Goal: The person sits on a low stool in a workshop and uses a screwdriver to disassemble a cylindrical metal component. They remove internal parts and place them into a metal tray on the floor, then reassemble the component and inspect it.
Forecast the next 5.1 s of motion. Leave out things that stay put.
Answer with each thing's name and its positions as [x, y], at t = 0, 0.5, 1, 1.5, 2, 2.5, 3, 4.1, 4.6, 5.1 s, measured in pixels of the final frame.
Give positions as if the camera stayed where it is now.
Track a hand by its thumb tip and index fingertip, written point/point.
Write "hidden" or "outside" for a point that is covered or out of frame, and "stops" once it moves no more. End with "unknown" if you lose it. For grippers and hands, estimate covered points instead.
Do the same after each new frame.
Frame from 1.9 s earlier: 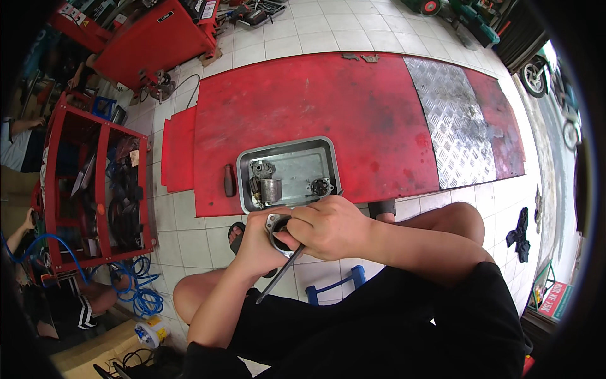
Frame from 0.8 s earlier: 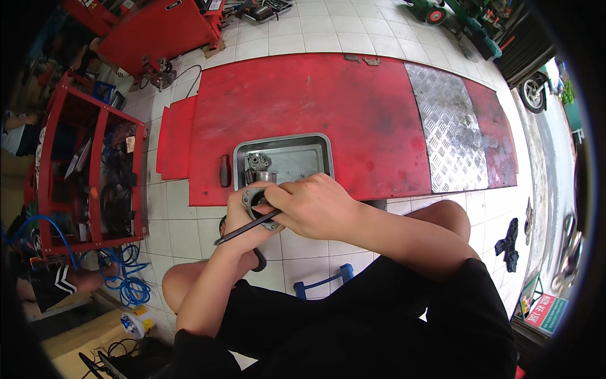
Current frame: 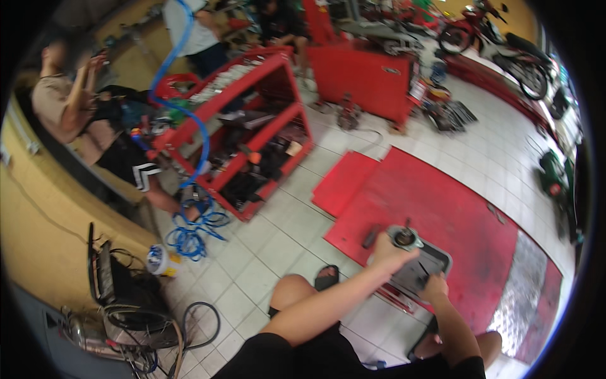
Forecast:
cylindrical metal motor housing: [404, 239] [412, 239] [409, 246] [396, 238] [403, 263] [411, 273] [407, 276] [409, 281] [408, 289] [412, 288]
black screwdriver shaft: [424, 270] [433, 267] [429, 269] [440, 256] [458, 252] [440, 259] [426, 303] [425, 286] [424, 294] [431, 292]
metal motor end cap: hidden hidden [427, 277] [430, 264] [447, 262] [438, 277] [433, 271] [420, 285] stops
left hand: [418, 249]/[413, 237] [425, 253]/[420, 237] [420, 258]/[418, 246] [408, 251]/[407, 238] [409, 276]/[412, 254] [413, 281]/[419, 265] [416, 290]/[412, 279] [416, 288]/[423, 271] [409, 298]/[420, 278] [407, 294]/[420, 275]
right hand: [419, 295]/[432, 278] [429, 287]/[441, 272] [419, 287]/[436, 281] [423, 274]/[438, 266] [446, 282]/[461, 253] [444, 292]/[453, 267] [434, 296]/[432, 275] [420, 303]/[435, 273] [416, 307]/[429, 279] [416, 307]/[431, 277]

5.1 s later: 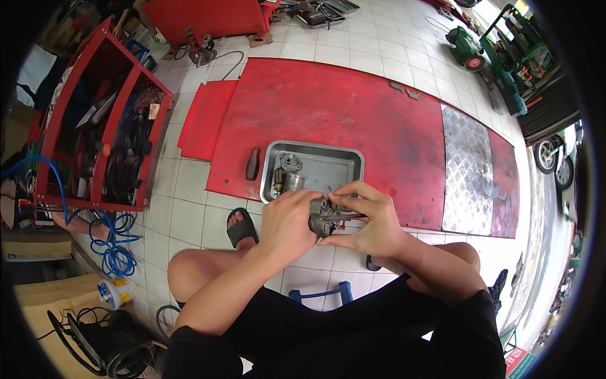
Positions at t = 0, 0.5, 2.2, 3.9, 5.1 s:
cylindrical metal motor housing: [316, 217] [316, 217] [302, 208] [271, 191] [306, 215]
black screwdriver shaft: [342, 218] [342, 221] [349, 181] [333, 162] [342, 170]
metal motor end cap: [329, 215] [329, 214] [307, 191] [263, 166] [306, 192]
left hand: [314, 225]/[319, 198] [315, 224]/[320, 198] [323, 216]/[322, 197] [249, 155]/[279, 164] [289, 166]/[314, 181]
right hand: [329, 243]/[332, 199] [328, 239]/[332, 196] [337, 229]/[338, 175] [326, 177]/[331, 170] [334, 192]/[329, 182]

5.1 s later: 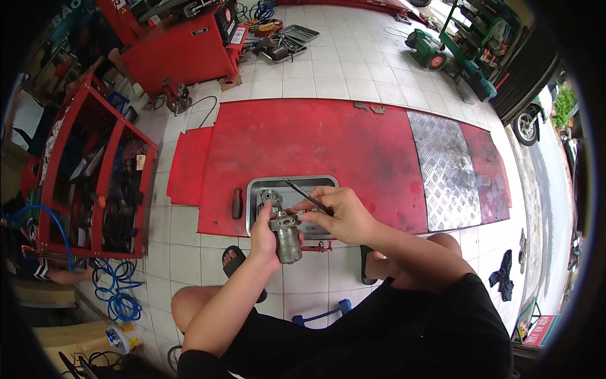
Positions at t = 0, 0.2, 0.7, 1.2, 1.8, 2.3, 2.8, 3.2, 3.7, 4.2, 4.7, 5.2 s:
cylindrical metal motor housing: [288, 244] [297, 246] [302, 247] [301, 249] [300, 251] [298, 252] [301, 252] [302, 253] [301, 252] [301, 252] [301, 253] [292, 244]
black screwdriver shaft: [310, 198] [321, 200] [317, 215] [305, 228] [300, 234] [304, 230] [315, 214] [313, 212] [312, 206] [315, 207] [316, 204] [353, 182]
metal motor end cap: [285, 223] [296, 224] [302, 226] [301, 224] [300, 225] [296, 228] [299, 230] [299, 229] [300, 229] [301, 229] [299, 228] [289, 220]
left hand: [266, 202]/[291, 212] [278, 202]/[301, 215] [284, 200]/[308, 213] [283, 200]/[305, 212] [287, 200]/[307, 217] [284, 203]/[312, 224] [287, 204]/[316, 221] [288, 203]/[317, 220] [287, 202]/[315, 220] [287, 202]/[315, 221] [287, 202]/[314, 221] [274, 198]/[304, 216]
right hand: [306, 219]/[301, 211] [316, 220]/[311, 212] [317, 231]/[319, 216] [318, 235]/[323, 223] [317, 237]/[318, 224] [309, 240]/[312, 225] [311, 240]/[311, 220] [310, 238]/[312, 222] [311, 233]/[313, 222] [310, 235]/[312, 222] [310, 234]/[311, 220] [351, 167]/[335, 161]

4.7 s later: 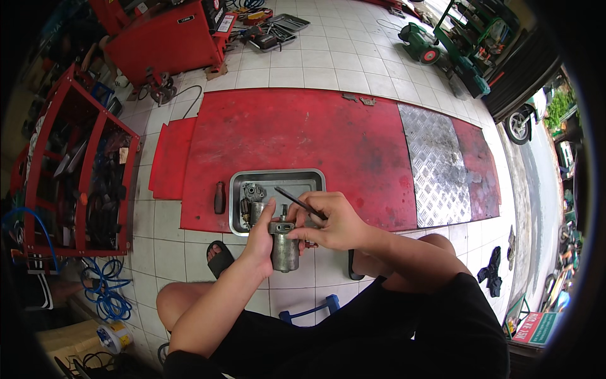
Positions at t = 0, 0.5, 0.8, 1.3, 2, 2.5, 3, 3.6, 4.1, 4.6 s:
cylindrical metal motor housing: [285, 252] [276, 243] [279, 245] [283, 250] [285, 252] [284, 252] [285, 252] [281, 251] [279, 249] [275, 246]
black screwdriver shaft: [300, 203] [340, 180] [328, 167] [340, 178] [331, 192] [336, 203] [335, 197] [336, 213] [336, 212] [356, 172]
metal motor end cap: [283, 226] [272, 217] [276, 220] [282, 225] [285, 228] [283, 228] [284, 228] [280, 227] [278, 225] [272, 220]
left hand: [269, 199]/[298, 219] [256, 194]/[288, 213] [261, 197]/[292, 216] [267, 201]/[294, 220] [269, 205]/[296, 225] [269, 205]/[295, 224] [268, 205]/[294, 225] [262, 204]/[290, 221] [259, 203]/[287, 219] [251, 194]/[284, 211]
right hand: [294, 234]/[294, 220] [338, 163]/[321, 157] [321, 189]/[317, 197] [326, 193]/[315, 190] [318, 214]/[307, 186] [317, 219]/[308, 203] [310, 221]/[303, 206] [321, 217]/[307, 224] [319, 215]/[306, 223] [338, 187]/[326, 174]

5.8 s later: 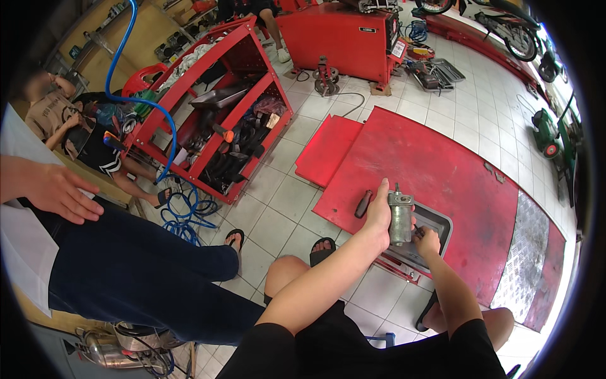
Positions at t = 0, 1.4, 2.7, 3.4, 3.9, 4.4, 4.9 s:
cylindrical metal motor housing: [401, 225] [394, 225] [405, 270] [420, 272] stops
black screwdriver shaft: [419, 232] [440, 235] [428, 249] [444, 252] [446, 248] [442, 251] [441, 250]
metal motor end cap: [401, 200] [395, 202] [417, 246] [432, 254] [433, 252] stops
left hand: [383, 179]/[409, 198] [382, 182]/[406, 202] [418, 222]/[421, 245] [428, 224]/[433, 251] stops
right hand: [412, 238]/[417, 233] [430, 235]/[429, 234] [429, 258]/[435, 248] stops

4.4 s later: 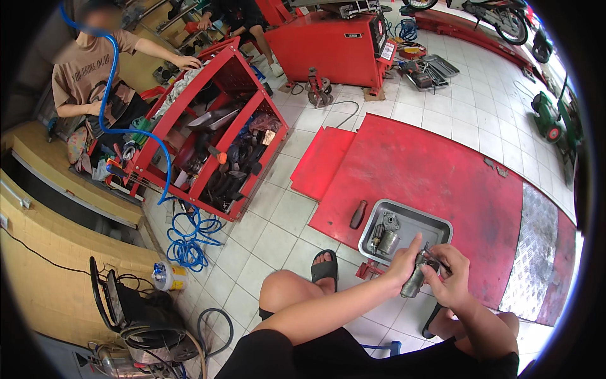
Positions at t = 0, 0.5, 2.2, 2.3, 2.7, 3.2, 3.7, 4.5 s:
cylindrical metal motor housing: [414, 280] [413, 280] [394, 271] [392, 271] [398, 272] [397, 271] [393, 259] [397, 264]
black screwdriver shaft: [435, 261] [434, 260] [448, 222] [444, 213] [475, 229] [469, 243] [465, 230] [464, 233]
metal motor end cap: [426, 260] [424, 259] [401, 251] [399, 251] [405, 250] [403, 251] [399, 240] [400, 243]
left hand: [420, 234]/[428, 259] [417, 231]/[427, 257] [399, 224]/[415, 249] [395, 223]/[412, 249] [397, 225]/[415, 248] [396, 222]/[409, 245] [389, 214]/[402, 224] [396, 216]/[404, 237]
right hand: [424, 269]/[431, 259] [423, 266]/[431, 257] [452, 230]/[447, 227] [450, 233]/[450, 228] [471, 232]/[468, 225] [460, 246]/[460, 241] [459, 230]/[462, 227] [452, 238]/[452, 222]

